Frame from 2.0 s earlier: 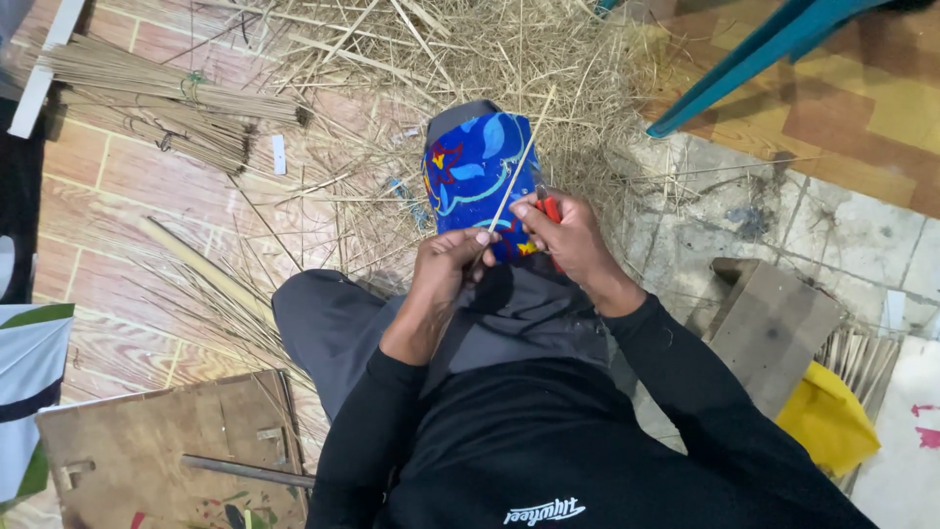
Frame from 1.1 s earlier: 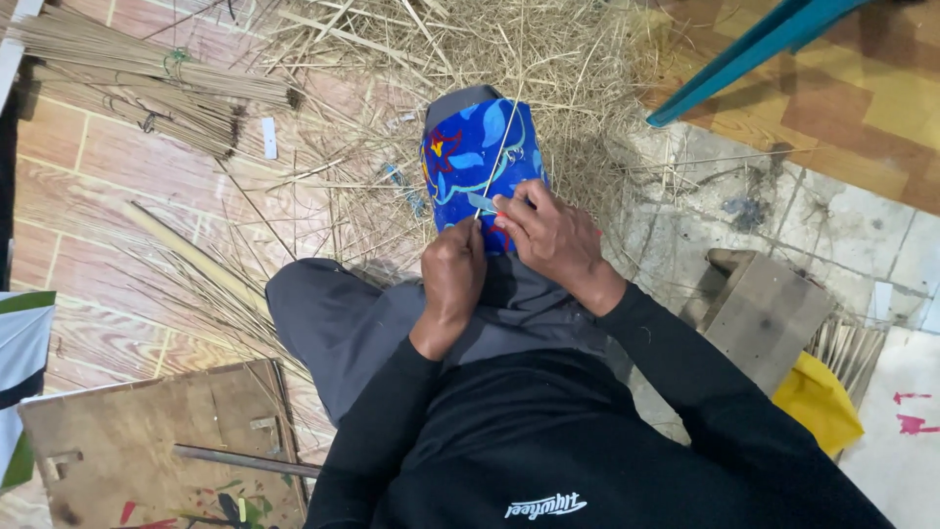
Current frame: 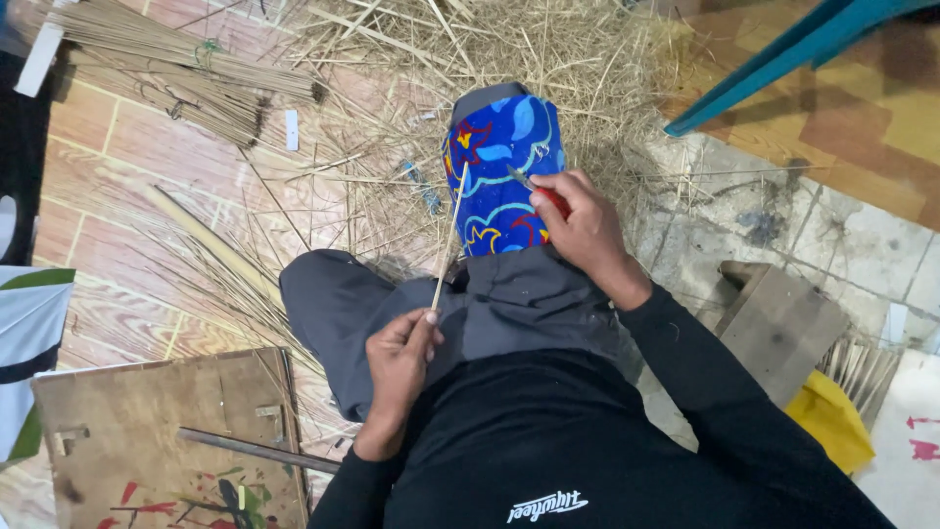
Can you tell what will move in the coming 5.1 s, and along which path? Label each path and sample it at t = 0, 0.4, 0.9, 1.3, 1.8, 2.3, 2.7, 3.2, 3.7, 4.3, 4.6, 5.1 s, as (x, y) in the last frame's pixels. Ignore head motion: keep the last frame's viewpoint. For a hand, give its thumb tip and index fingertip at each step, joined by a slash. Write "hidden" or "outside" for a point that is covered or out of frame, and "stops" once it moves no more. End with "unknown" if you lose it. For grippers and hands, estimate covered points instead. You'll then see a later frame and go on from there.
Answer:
thin bamboo strip: (435, 304) (475, 261) (483, 266) (474, 277) (476, 275) (455, 323) (443, 334) (490, 208) (484, 227) (456, 298) (437, 307) (482, 257)
red-handled utility knife: (546, 197) (535, 222) (551, 207) (533, 213) (529, 206) (532, 203) (536, 199) (524, 207) (524, 203) (526, 199) (538, 194) (537, 230)
left hand: (428, 315)/(436, 311) (470, 267)/(477, 265) (479, 272)/(486, 270) (497, 216)/(504, 218) (494, 228)/(503, 232) (473, 276)/(481, 281) (444, 327)/(452, 330) (489, 214)/(492, 215) (481, 239)/(485, 237) (449, 306)/(454, 305) (433, 315)/(437, 312) (476, 258)/(482, 257)
right hand: (529, 196)/(529, 180) (497, 220)/(499, 217) (516, 195)/(518, 196) (532, 215)/(525, 195) (528, 212)/(520, 196) (529, 210)/(524, 192) (531, 205)/(528, 189) (520, 213)/(515, 197) (517, 206)/(512, 194) (520, 207)/(518, 192) (527, 199)/(530, 184) (505, 225)/(497, 218)

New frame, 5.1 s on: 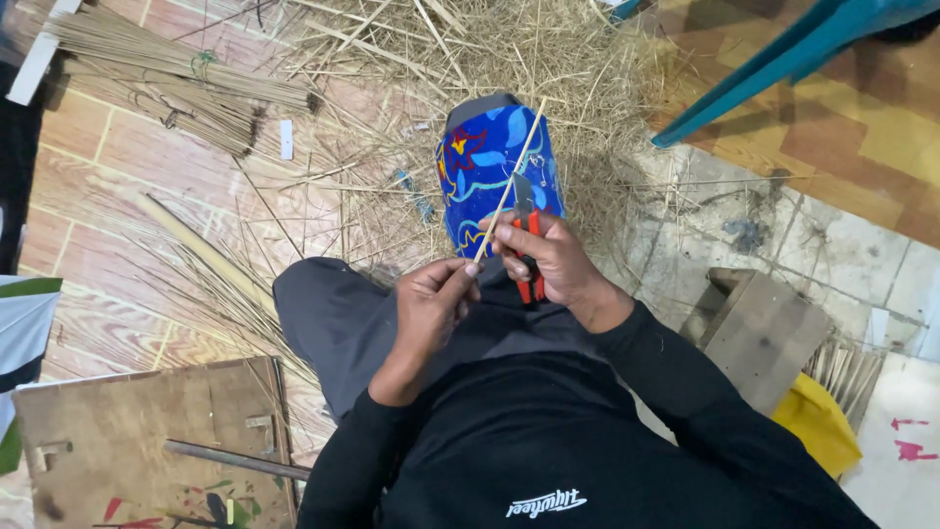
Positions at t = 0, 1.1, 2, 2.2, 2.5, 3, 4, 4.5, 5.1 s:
thin bamboo strip: (476, 262) (489, 266) (464, 279) (463, 283) (459, 297) (466, 281) (422, 351) (411, 343) (412, 334)
red-handled utility knife: (530, 235) (577, 176) (513, 210) (512, 212) (525, 197) (516, 204) (527, 200) (531, 200) (542, 205)
left hand: (470, 262)/(477, 262) (483, 273)/(486, 269) (489, 212)/(496, 221) (484, 222)/(488, 227) (475, 252)/(481, 259) (487, 222)/(492, 229) (425, 342)/(432, 342) (418, 312)/(425, 314) (418, 305)/(425, 305)
right hand: (498, 230)/(490, 224) (542, 163)/(543, 170) (514, 214)/(504, 203) (511, 216)/(505, 205) (519, 203)/(516, 188) (516, 209)/(507, 194) (525, 206)/(520, 191) (528, 208)/(525, 190) (541, 210)/(539, 192)

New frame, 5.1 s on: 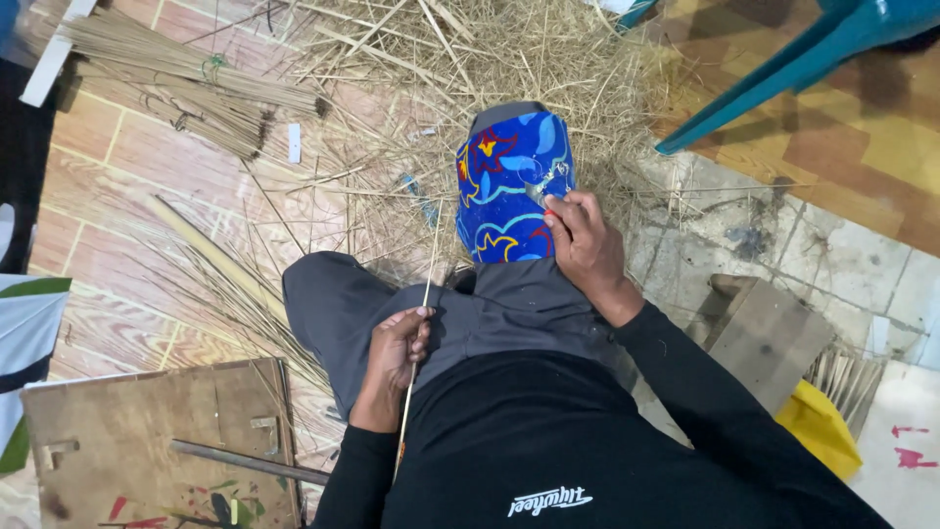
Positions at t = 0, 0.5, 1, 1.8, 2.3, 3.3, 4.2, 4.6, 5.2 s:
thin bamboo strip: (419, 338) (426, 317) (423, 299) (422, 294) (414, 292) (486, 268) (440, 328) (481, 272) (458, 301)
red-handled utility knife: (549, 213) (583, 230) (608, 247) (596, 252) (574, 221) (563, 207) stops
left hand: (425, 310)/(432, 310) (437, 291)/(442, 293) (432, 283)/(436, 285) (431, 275)/(435, 278) (419, 282)/(423, 284) (538, 204)/(537, 221) (446, 320)/(451, 323) (517, 210)/(521, 215) (482, 264)/(488, 273)
right hand: (548, 218)/(546, 200) (580, 237)/(582, 217) (603, 253)/(609, 234) (594, 256)/(600, 237) (569, 224)/(572, 207) (559, 212)/(555, 194) (557, 210)/(558, 191) (553, 216)/(552, 199) (556, 207)/(556, 190)

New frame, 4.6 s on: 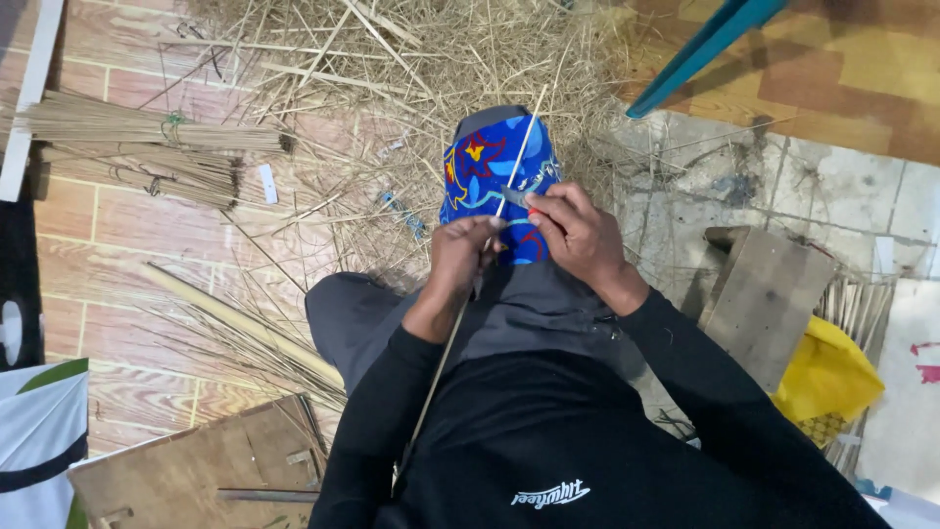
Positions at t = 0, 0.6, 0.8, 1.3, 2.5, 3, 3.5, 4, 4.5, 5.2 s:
thin bamboo strip: (473, 285) (457, 318) (448, 338) (473, 287) (446, 330) (475, 282) (437, 347) (463, 292) (498, 270) (501, 273)
red-handled utility knife: (535, 210) (538, 203) (540, 200) (527, 215) (538, 205) (533, 209) (537, 200) (542, 238) (551, 237) (553, 238)
left hand: (495, 218)/(500, 221) (472, 277)/(480, 283) (455, 322)/(461, 324) (501, 213)/(505, 218) (449, 315)/(457, 318) (500, 219)/(507, 223) (445, 331)/(452, 332) (469, 277)/(473, 277) (501, 271)/(504, 270) (507, 269)/(505, 267)
right hand: (531, 219)/(526, 202) (533, 208)/(529, 191) (535, 206)/(532, 190) (527, 223)/(520, 205) (534, 213)/(531, 195) (533, 218)/(524, 200) (535, 206)/(531, 188) (526, 239)/(520, 229) (519, 227)/(513, 224) (519, 236)/(518, 235)

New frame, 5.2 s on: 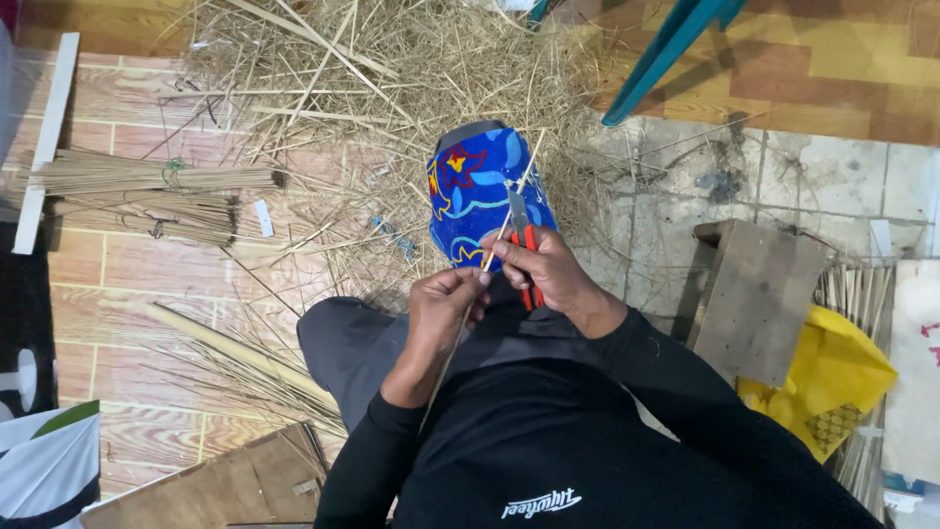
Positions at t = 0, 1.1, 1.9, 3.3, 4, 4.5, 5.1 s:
thin bamboo strip: (480, 282) (478, 244) (478, 245) (469, 285) (501, 262) (493, 271) (498, 262)
red-handled utility knife: (527, 244) (553, 205) (552, 212) (512, 229) (554, 237) (545, 236) (544, 237)
left hand: (486, 278)/(485, 276) (484, 236)/(485, 227) (484, 237)/(483, 222) (483, 231)/(484, 227) (507, 254)/(505, 246) stops
right hand: (494, 245)/(494, 244) (528, 206)/(546, 181) (548, 207)/(543, 196) (510, 237)/(503, 219) (520, 233)/(520, 235) (514, 233)/(514, 235) (506, 237)/(510, 236)

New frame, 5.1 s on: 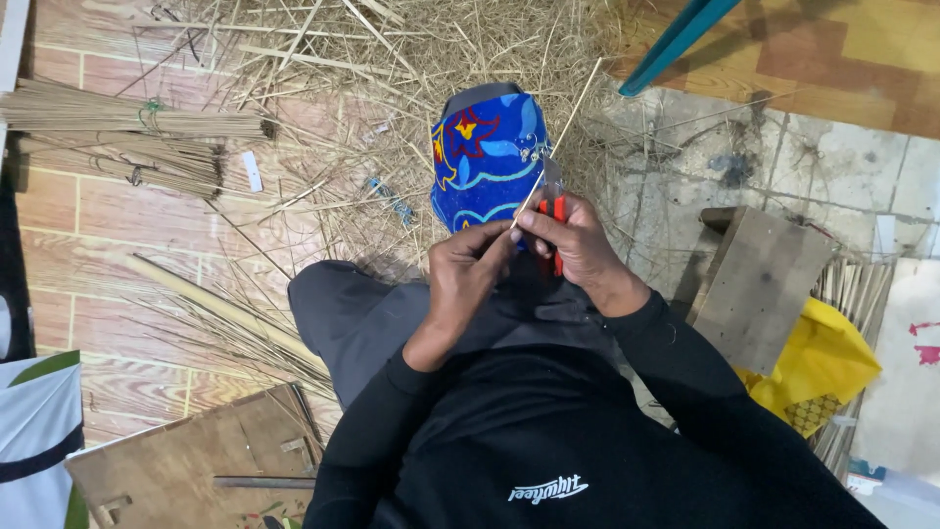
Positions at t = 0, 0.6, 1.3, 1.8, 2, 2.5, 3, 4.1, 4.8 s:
thin bamboo strip: (507, 238) (504, 239) (492, 235) (474, 259) (474, 262) (476, 251) (494, 235) (489, 231) (486, 239)
red-handled utility knife: (557, 215) (557, 214) (567, 190) (562, 205) (554, 212) (591, 201) (586, 203) (546, 207) (547, 205)
left hand: (517, 233)/(518, 222) (509, 233)/(511, 222) (502, 214)/(503, 203) (500, 209)/(500, 203) (495, 217)/(495, 209) (496, 217)/(495, 208) (507, 221)/(502, 207) (496, 224)/(494, 217) (491, 226)/(497, 227)
right hand: (517, 213)/(520, 211) (520, 217)/(519, 212) (545, 182)/(547, 173) (532, 199)/(536, 188) (527, 207)/(530, 193) (570, 186)/(568, 179) (558, 183)/(550, 184) (509, 200)/(506, 201) (509, 203)/(507, 203)

